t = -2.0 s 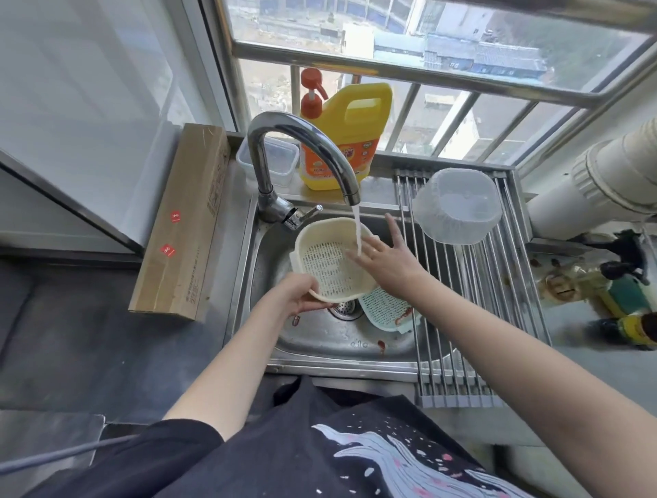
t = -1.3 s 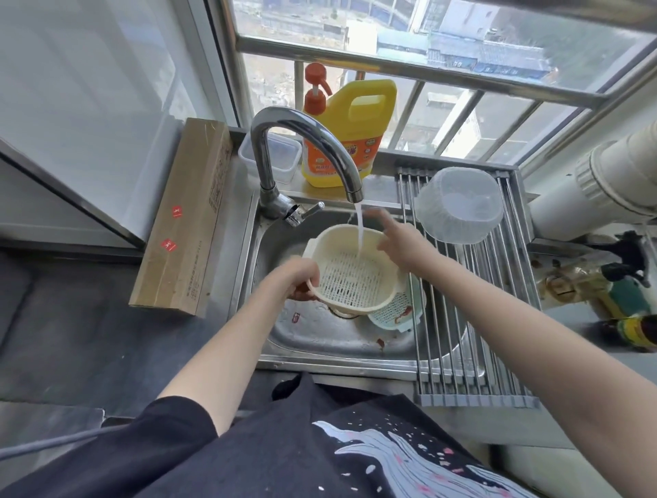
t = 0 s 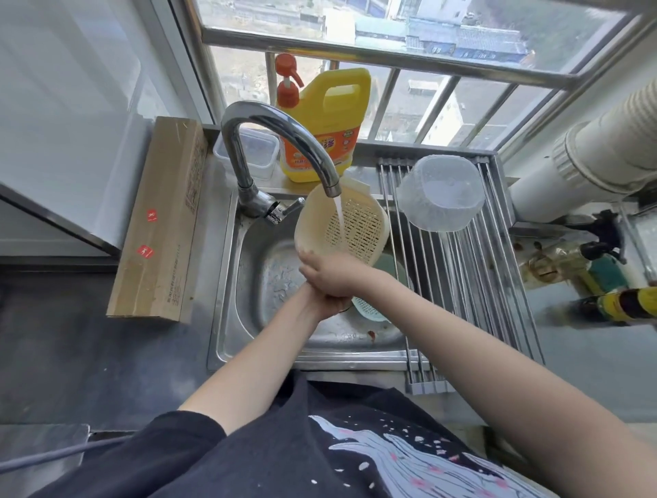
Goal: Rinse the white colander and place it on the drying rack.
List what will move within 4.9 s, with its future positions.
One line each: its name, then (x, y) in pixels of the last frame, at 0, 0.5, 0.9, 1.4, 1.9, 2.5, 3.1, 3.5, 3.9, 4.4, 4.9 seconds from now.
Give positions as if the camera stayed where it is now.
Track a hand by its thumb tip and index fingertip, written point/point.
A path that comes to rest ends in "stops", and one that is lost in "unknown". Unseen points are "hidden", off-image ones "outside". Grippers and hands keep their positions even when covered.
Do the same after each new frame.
cream-white plastic colander: (342, 228) (346, 262) (335, 249) (348, 245) (339, 275) (342, 285) (345, 264) (346, 261) (361, 274) (324, 258) (324, 273)
left hand: (324, 263)/(344, 258) (321, 297)/(326, 284) (302, 271)/(304, 258) (329, 260)/(333, 275) (293, 280)/(302, 281) (309, 267)/(303, 273) (299, 233)/(307, 243) (329, 227)/(349, 246) (350, 257)/(351, 245) (331, 259)/(303, 219) (338, 271)/(314, 229)
right hand: (302, 262)/(299, 248) (371, 255)/(343, 235) (361, 270)/(356, 249) (351, 286)/(340, 287) (335, 275)/(333, 278) (341, 236)/(360, 240) (382, 264)/(378, 265) (348, 280)/(340, 279) (359, 285)/(355, 295) (377, 215)/(361, 219) (332, 218)/(357, 244)

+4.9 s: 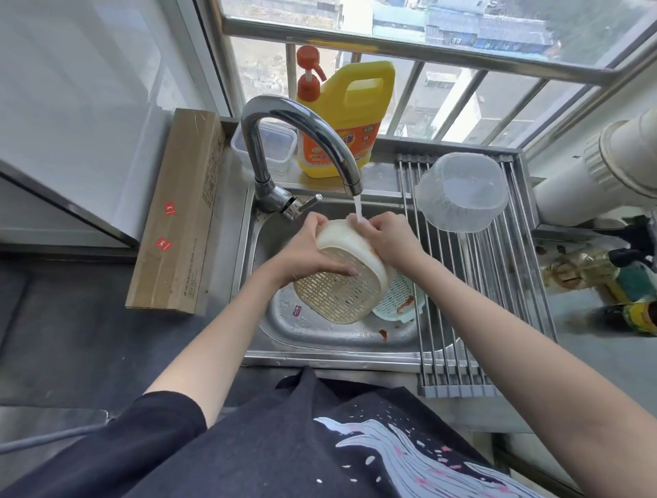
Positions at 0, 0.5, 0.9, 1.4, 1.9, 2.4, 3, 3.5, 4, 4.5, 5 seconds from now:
cream-white plastic colander: (340, 272) (329, 265) (350, 269) (357, 260) (365, 254) (364, 258) (353, 271) (356, 263) (358, 262) (352, 273) (342, 238)
left hand: (354, 270)/(330, 227) (338, 266)/(310, 227) (322, 222)/(327, 246) (344, 214)/(347, 231) (319, 225)/(348, 236) (334, 207)/(354, 228) (335, 227)/(343, 237) (321, 223)/(334, 246) (327, 220)/(345, 235) (332, 222)/(345, 232) (318, 205)/(335, 209)
right hand: (350, 216)/(374, 244) (371, 248)/(364, 244) (357, 216)/(361, 240) (376, 219)/(363, 234) (408, 239)/(379, 241) (390, 233)/(380, 244) (400, 222)/(378, 231) (372, 213)/(363, 227) (385, 215)/(366, 242) (336, 222)/(330, 231) (342, 268)/(359, 218)

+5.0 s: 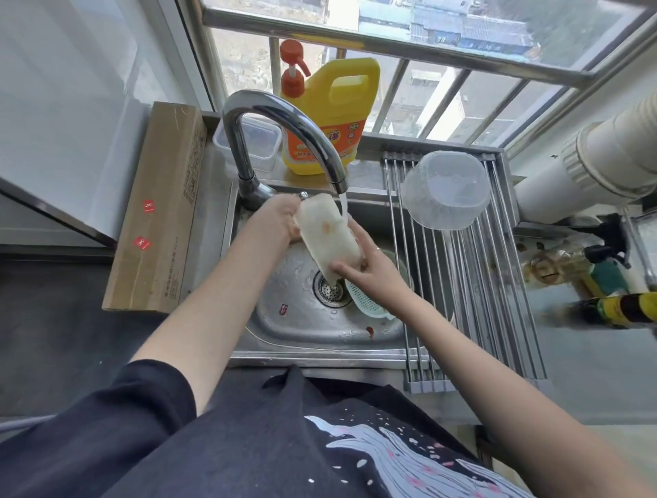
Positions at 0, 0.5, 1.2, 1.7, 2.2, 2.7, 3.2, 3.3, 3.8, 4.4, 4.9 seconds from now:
cream-white plastic colander: (328, 236) (332, 250) (332, 244) (323, 250) (318, 254) (314, 248) (330, 245) (331, 244) (329, 247) (322, 240) (313, 246)
left hand: (303, 203)/(321, 207) (303, 210)/(314, 216) (310, 215)/(322, 218) (306, 198)/(320, 216) (320, 205)/(311, 236) (286, 221)/(293, 229) (299, 196)/(305, 212) (291, 197)/(303, 208) (304, 192)/(309, 214) (278, 243)/(302, 247) (298, 272)/(303, 270)
right hand: (328, 266)/(345, 216) (340, 209)/(329, 204) (329, 278)/(345, 208) (324, 197)/(340, 197) (327, 199)/(328, 218) (332, 206)/(330, 224) (342, 189)/(331, 202) (352, 195)/(335, 206) (320, 182)/(333, 208) (360, 209)/(353, 211) (349, 207)/(329, 217)

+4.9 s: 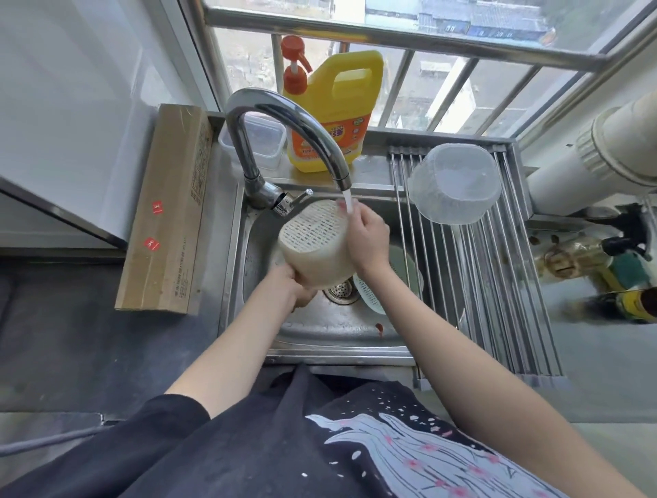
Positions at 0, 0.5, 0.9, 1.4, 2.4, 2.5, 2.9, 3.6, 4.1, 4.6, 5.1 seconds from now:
cream-white plastic colander: (319, 243) (321, 244) (330, 240) (339, 233) (368, 244) (381, 239) (368, 259) (333, 256) (346, 282) (346, 271) (355, 282)
left hand: (305, 270)/(310, 267) (291, 241)/(307, 238) (315, 214)/(325, 226) (356, 273)/(334, 274) (334, 244)/(334, 210) (356, 229)/(358, 205) (360, 225)/(357, 223) (288, 242)/(302, 255) (306, 299)/(310, 248) (290, 252)/(293, 229) (293, 272)/(310, 258)
right hand: (354, 203)/(334, 214) (316, 239)/(334, 227) (362, 214)/(353, 222) (406, 200)/(354, 238) (418, 237)/(412, 246) (432, 239)/(420, 249) (402, 275)/(396, 279) (368, 270)/(379, 238) (395, 268)/(380, 280) (352, 306)/(393, 253) (361, 315)/(395, 271)

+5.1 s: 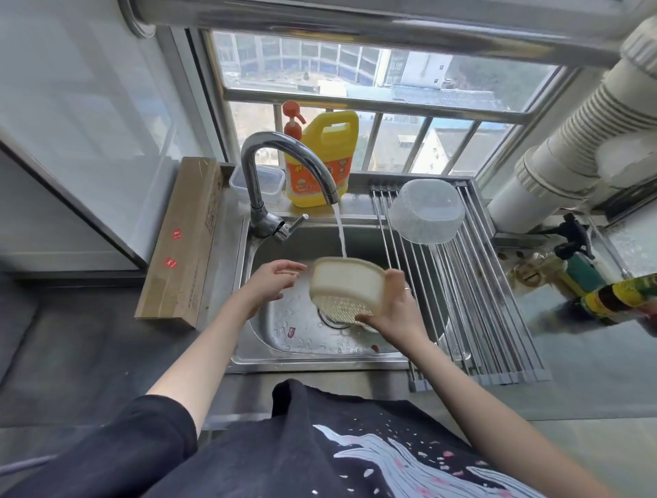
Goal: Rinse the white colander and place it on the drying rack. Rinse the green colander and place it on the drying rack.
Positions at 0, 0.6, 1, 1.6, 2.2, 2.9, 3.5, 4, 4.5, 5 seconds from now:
cream-white plastic colander: (348, 290) (337, 296) (355, 298) (449, 270) (443, 267) stops
mint-green plastic colander: (380, 306) (380, 306) (380, 306) (380, 306) (380, 306) (379, 300) (356, 283) (324, 265) (333, 258) (341, 267)
left hand: (293, 282)/(307, 269) (305, 277)/(306, 281) (324, 279)/(326, 292) (435, 255)/(412, 244) (420, 257)/(404, 247) (362, 305)/(355, 304) (329, 300)/(338, 293) (296, 282)/(294, 271) (302, 271)/(301, 253) (302, 264)/(297, 262)
right hand: (355, 317)/(381, 277) (347, 324)/(372, 281) (375, 295)/(398, 271) (480, 262)/(477, 264) (475, 257)/(484, 251) (375, 335)/(360, 309) (374, 320)/(363, 291) (350, 310)/(341, 295) (354, 281)/(360, 274) (370, 256)/(367, 248)

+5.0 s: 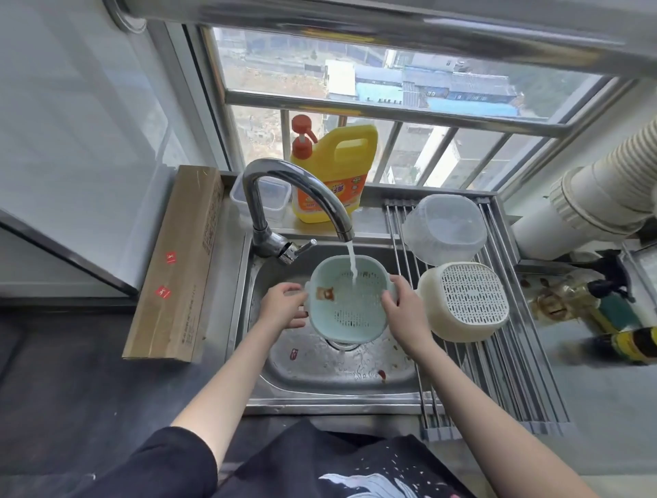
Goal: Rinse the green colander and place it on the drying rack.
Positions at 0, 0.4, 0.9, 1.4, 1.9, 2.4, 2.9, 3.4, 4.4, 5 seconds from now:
mint-green plastic colander: (350, 299) (369, 289) (364, 292) (376, 289) (371, 293) (350, 298) (357, 285) (354, 294) (361, 269) (371, 263)
left hand: (308, 292)/(302, 287) (337, 299)/(339, 297) (354, 303)/(351, 300) (352, 299)/(341, 291) (343, 266)/(339, 269) (323, 271)/(333, 258) (337, 263)/(341, 255) (324, 276)/(331, 270) (331, 276)/(330, 281) (347, 292)/(353, 292)
right hand: (383, 290)/(380, 278) (396, 263)/(396, 255) (377, 267)/(377, 248) (410, 267)/(408, 259) (398, 308)/(378, 277) (363, 324)/(352, 291) (363, 334)/(349, 298) (346, 345)/(343, 321) (391, 305)/(379, 299) (360, 315)/(346, 285)

